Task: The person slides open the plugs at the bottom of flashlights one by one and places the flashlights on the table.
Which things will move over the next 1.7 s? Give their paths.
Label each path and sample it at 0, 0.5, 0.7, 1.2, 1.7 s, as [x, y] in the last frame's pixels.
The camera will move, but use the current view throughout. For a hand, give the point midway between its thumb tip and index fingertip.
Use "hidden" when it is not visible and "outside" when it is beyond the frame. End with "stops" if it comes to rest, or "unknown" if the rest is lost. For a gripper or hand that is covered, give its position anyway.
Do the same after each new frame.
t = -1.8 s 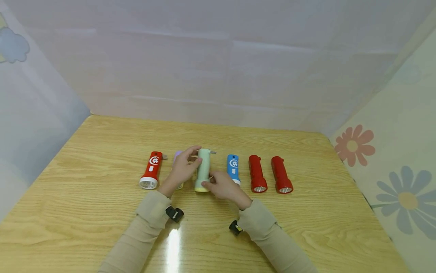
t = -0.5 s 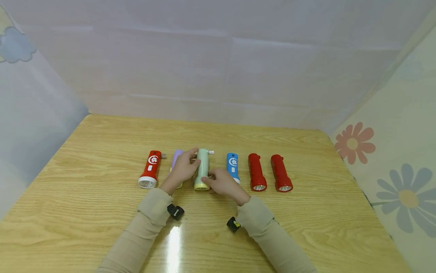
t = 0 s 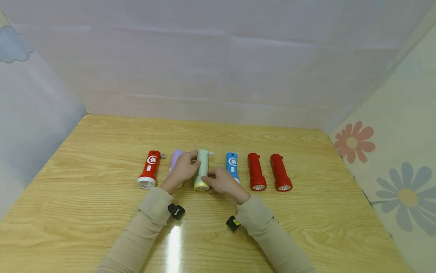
left hand: [204, 155] [205, 156] [205, 157] [205, 161] [204, 164]

